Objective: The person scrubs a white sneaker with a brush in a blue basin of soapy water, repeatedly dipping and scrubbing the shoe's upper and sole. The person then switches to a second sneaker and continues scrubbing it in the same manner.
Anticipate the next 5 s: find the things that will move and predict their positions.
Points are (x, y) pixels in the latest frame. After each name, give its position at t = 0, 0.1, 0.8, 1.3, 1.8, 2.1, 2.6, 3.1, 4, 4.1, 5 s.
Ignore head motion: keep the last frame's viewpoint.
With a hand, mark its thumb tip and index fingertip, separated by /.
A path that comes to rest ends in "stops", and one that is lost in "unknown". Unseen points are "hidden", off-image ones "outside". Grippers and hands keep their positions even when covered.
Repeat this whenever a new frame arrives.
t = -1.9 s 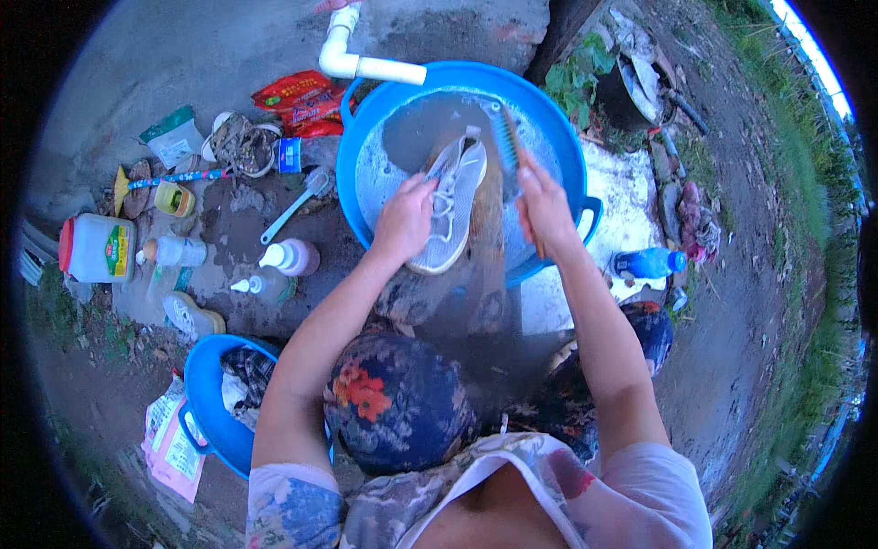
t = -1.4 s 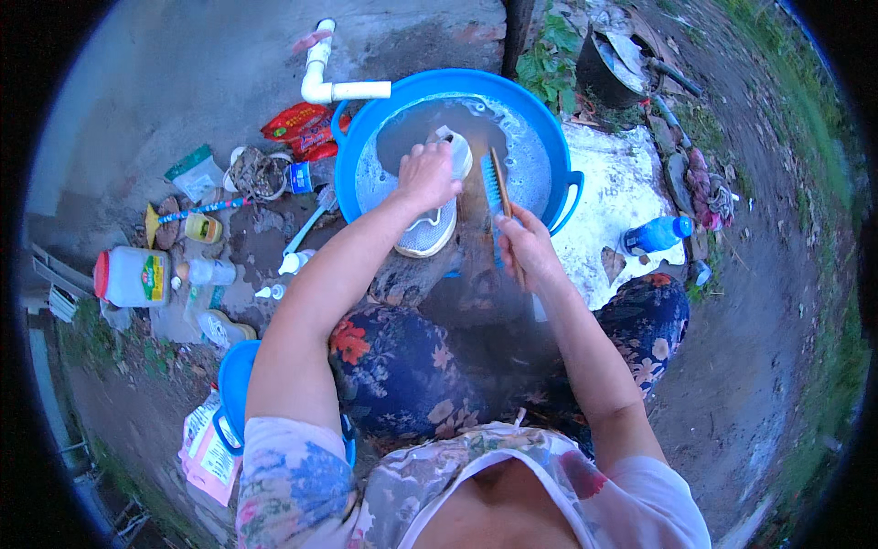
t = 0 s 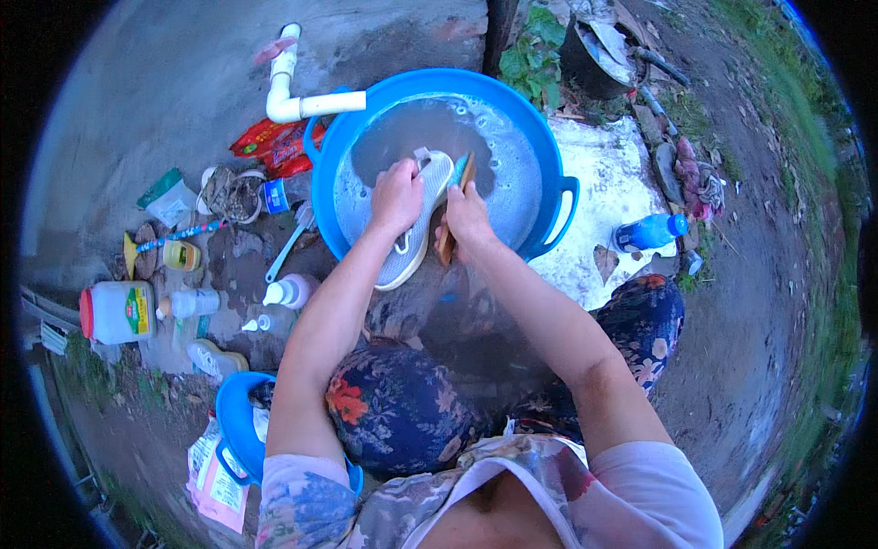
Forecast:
white mesh sneaker: (416, 220) (408, 221) (394, 221) (401, 243) (395, 234) (378, 245) (382, 242) (363, 250) (359, 242) (368, 236) (373, 246)
wooden scrub brush with blue bristles: (461, 181) (443, 216) (469, 185) (474, 202) (486, 192) (470, 209) (440, 209) (373, 246) (422, 195) (385, 209) (493, 214)
left hand: (415, 177)/(410, 176) (407, 179)/(402, 177) (386, 172)/(387, 167) (436, 217)/(425, 191) (432, 254)/(440, 235) (426, 288)/(430, 271) (378, 258)/(357, 238) (347, 290)/(340, 240) (340, 260)/(334, 224) (341, 250)/(334, 215) (403, 231)/(390, 183)
right hand: (443, 200)/(455, 191) (438, 225)/(454, 210) (473, 218)/(480, 198) (479, 218)/(477, 203) (500, 213)/(495, 203) (486, 240)/(480, 220) (435, 270)/(454, 223) (414, 288)/(413, 240) (416, 258)/(416, 207) (411, 267)/(411, 216) (493, 259)/(505, 222)

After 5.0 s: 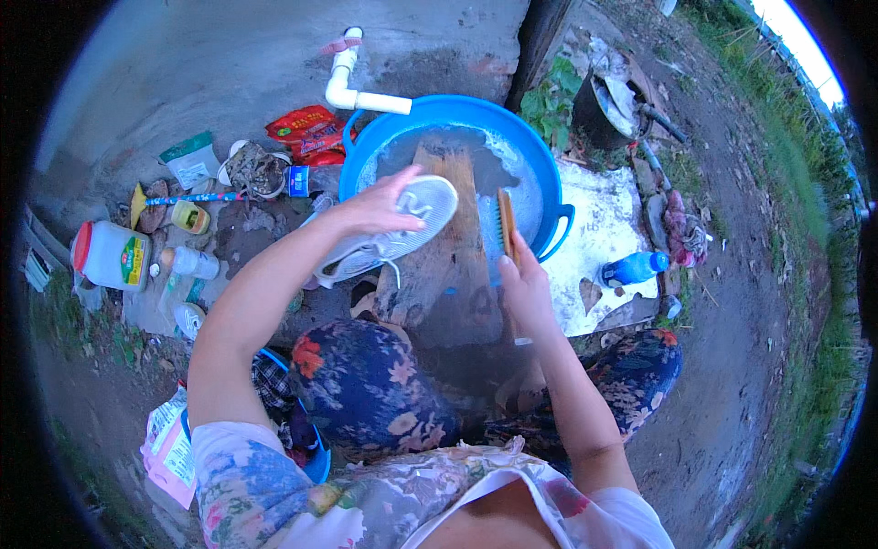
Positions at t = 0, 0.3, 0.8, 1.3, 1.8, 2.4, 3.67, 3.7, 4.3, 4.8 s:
white mesh sneaker: (390, 233) (395, 243) (407, 229) (406, 222) (409, 221) (394, 230) (407, 187) (403, 188) (397, 188) (405, 186)
wooden scrub brush with blue bristles: (502, 221) (445, 186) (468, 183) (470, 164) (470, 173) (460, 173) (455, 130) (445, 148) (471, 179) (505, 178)
left hand: (421, 224)/(416, 181) (417, 228)/(415, 198) (380, 268)/(382, 211) (386, 228)/(376, 217) (397, 235)/(388, 210) (434, 196)/(424, 147) (415, 195)/(404, 133) (412, 196)/(401, 134) (367, 191)/(363, 145) (361, 175)/(361, 147)
right hand: (497, 259)/(511, 231) (460, 224)/(464, 192) (478, 216)/(482, 188) (465, 217)/(471, 181) (465, 209)/(475, 182) (473, 211)/(481, 178) (470, 185)/(472, 137) (462, 195)/(465, 143) (484, 218)/(484, 180) (510, 208)/(518, 176)

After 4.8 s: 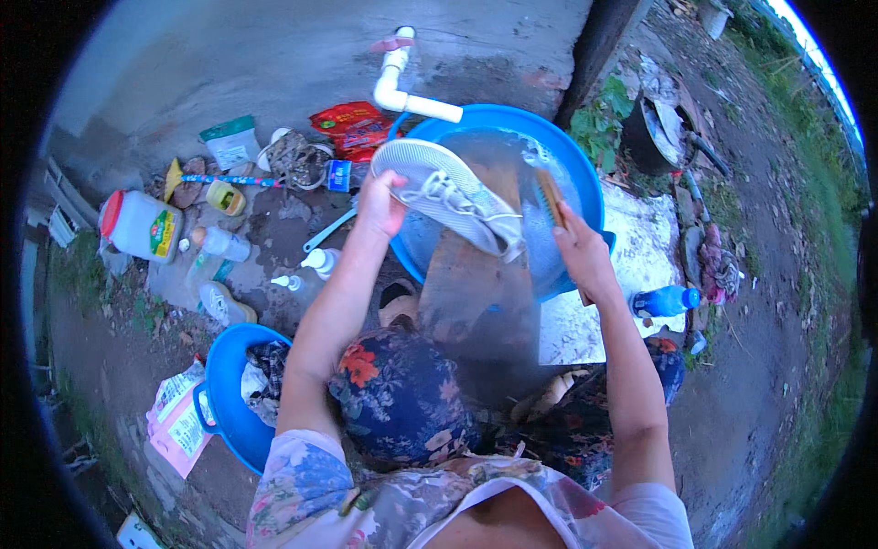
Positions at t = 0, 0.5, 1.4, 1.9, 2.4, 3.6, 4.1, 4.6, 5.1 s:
white mesh sneaker: (447, 196) (477, 248) (457, 234) (449, 234) (458, 228) (463, 230) (465, 226) (469, 217) (455, 222)
wooden scrub brush with blue bristles: (549, 199) (523, 208) (526, 180) (500, 190) (515, 198) (465, 189) (489, 204) (502, 172) (482, 190)
left hand: (404, 181)/(406, 152) (487, 217)/(485, 199) (434, 220)/(436, 217) (452, 209)/(452, 204) (437, 186)/(455, 184) (433, 186)/(460, 183) (466, 208)/(472, 207) (474, 213)/(477, 213) (469, 220)/(476, 213)
right hand: (551, 231)/(561, 199) (506, 243)/(528, 218) (504, 213)/(535, 189) (490, 227)/(511, 193) (509, 229)/(523, 202) (486, 214)/(493, 191) (500, 232)/(507, 210) (500, 202)/(507, 180) (494, 219)/(495, 191)

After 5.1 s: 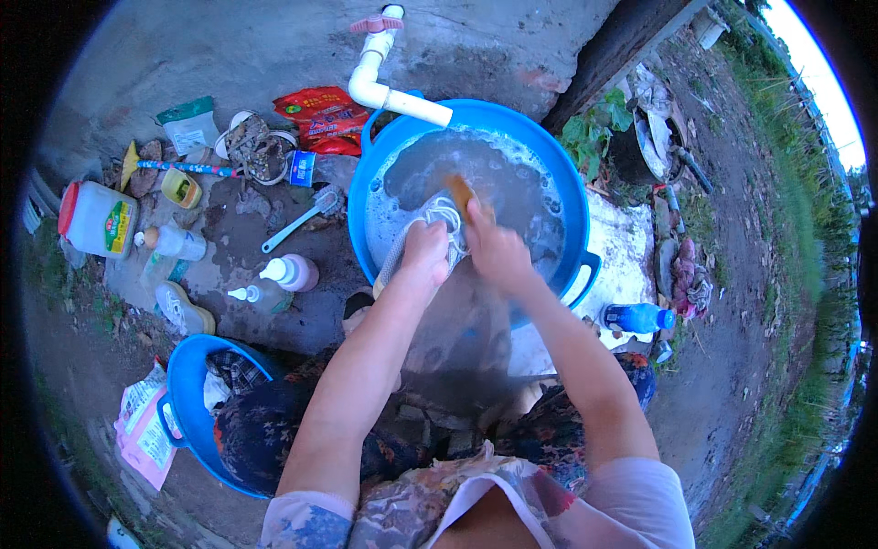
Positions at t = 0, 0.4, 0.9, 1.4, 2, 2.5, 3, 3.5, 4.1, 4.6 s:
wooden scrub brush with blue bristles: (462, 196) (489, 204) (452, 203) (459, 215) (484, 179) (448, 229) (450, 203) (472, 169) (505, 212) (466, 178)
left hand: (445, 228)/(453, 219) (448, 220)/(452, 216) (447, 225)/(452, 219) (441, 229)/(449, 219) (454, 224)/(459, 218) (434, 224)/(437, 219) (418, 204)/(438, 204) (436, 204)/(454, 202) (441, 213)/(451, 206) (438, 215)/(448, 205)
right hand: (473, 229)/(477, 198) (495, 232)/(501, 206) (466, 242)/(469, 208) (474, 247)/(477, 216) (485, 219)/(490, 190) (467, 259)/(466, 229) (467, 240)/(469, 208) (474, 207)/(478, 181) (504, 216)/(511, 202) (474, 217)/(475, 192)

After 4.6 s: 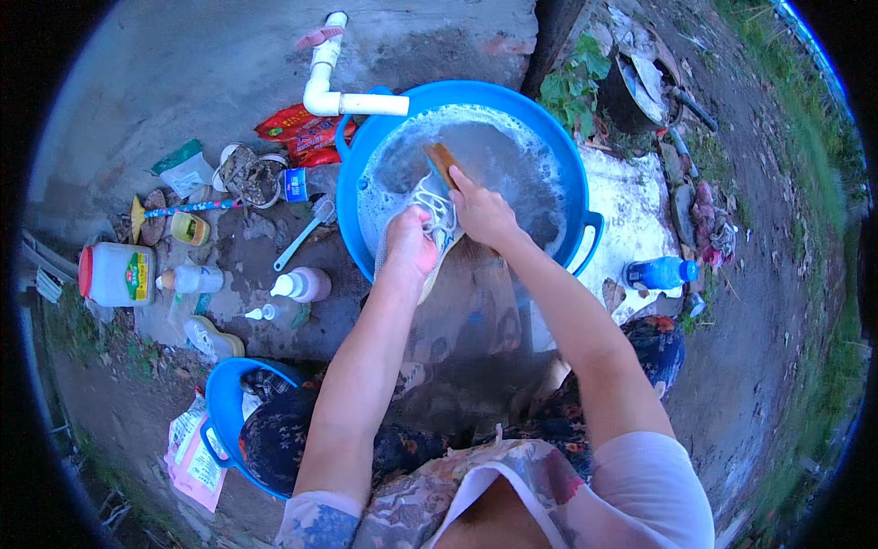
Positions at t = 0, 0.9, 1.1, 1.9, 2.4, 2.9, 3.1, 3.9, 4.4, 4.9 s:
white mesh sneaker: (427, 224) (416, 219) (406, 222) stops
wooden scrub brush with blue bristles: (443, 165) (502, 148) (503, 167) (420, 180) (426, 194) (465, 137) (415, 198) (419, 194) (494, 178) (416, 221)
left hand: (423, 208)/(433, 195) (436, 207)/(431, 201) (430, 218)/(424, 205) (411, 200)/(424, 197) (415, 211)/(428, 206) (410, 207)/(429, 193) (398, 211)/(418, 202) (399, 211)/(421, 197) (387, 202)/(421, 183) (388, 206)/(422, 192)
right hand: (459, 202)/(457, 176) (494, 160)/(499, 146) (508, 194)/(513, 174) (433, 213)/(439, 178) (441, 235)/(445, 196) (457, 185)/(467, 153) (429, 235)/(433, 195) (442, 235)/(439, 195) (497, 213)/(503, 192) (429, 261)/(431, 218)

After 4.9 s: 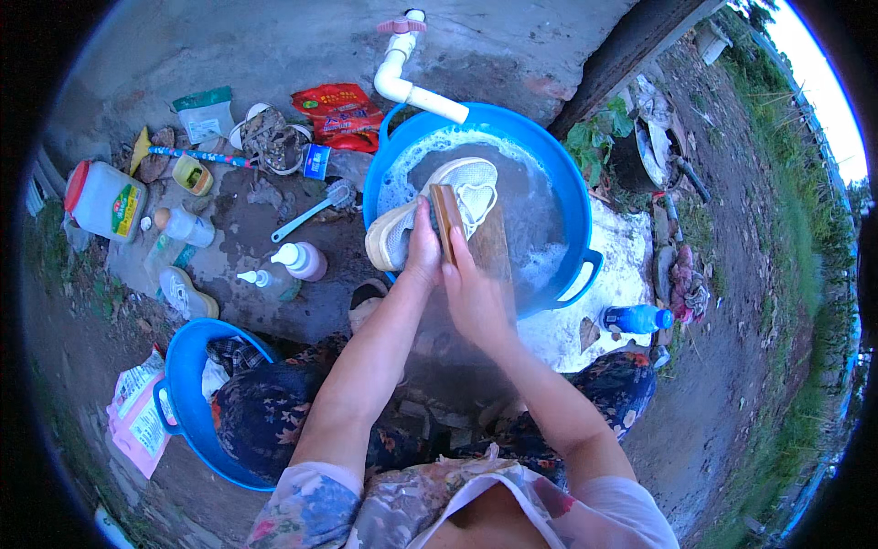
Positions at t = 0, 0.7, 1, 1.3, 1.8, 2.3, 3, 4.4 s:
wooden scrub brush with blue bristles: (446, 217) (465, 178) (503, 155) (491, 163) (423, 206) (506, 160) (527, 168) (516, 212)
left hand: (420, 196)/(451, 194) (425, 194)/(459, 188) (428, 192)/(456, 186) (437, 202)/(454, 192) (460, 223)/(459, 216) (450, 202)/(456, 192) (433, 179)/(466, 176) (444, 202)/(445, 198)
right hand: (449, 256)/(459, 218) (466, 215)/(481, 183) (486, 195)/(500, 170) (481, 213)/(489, 183) (475, 229)/(456, 194) (506, 198)/(515, 167) (518, 203)/(531, 176) (515, 243)/(521, 216)

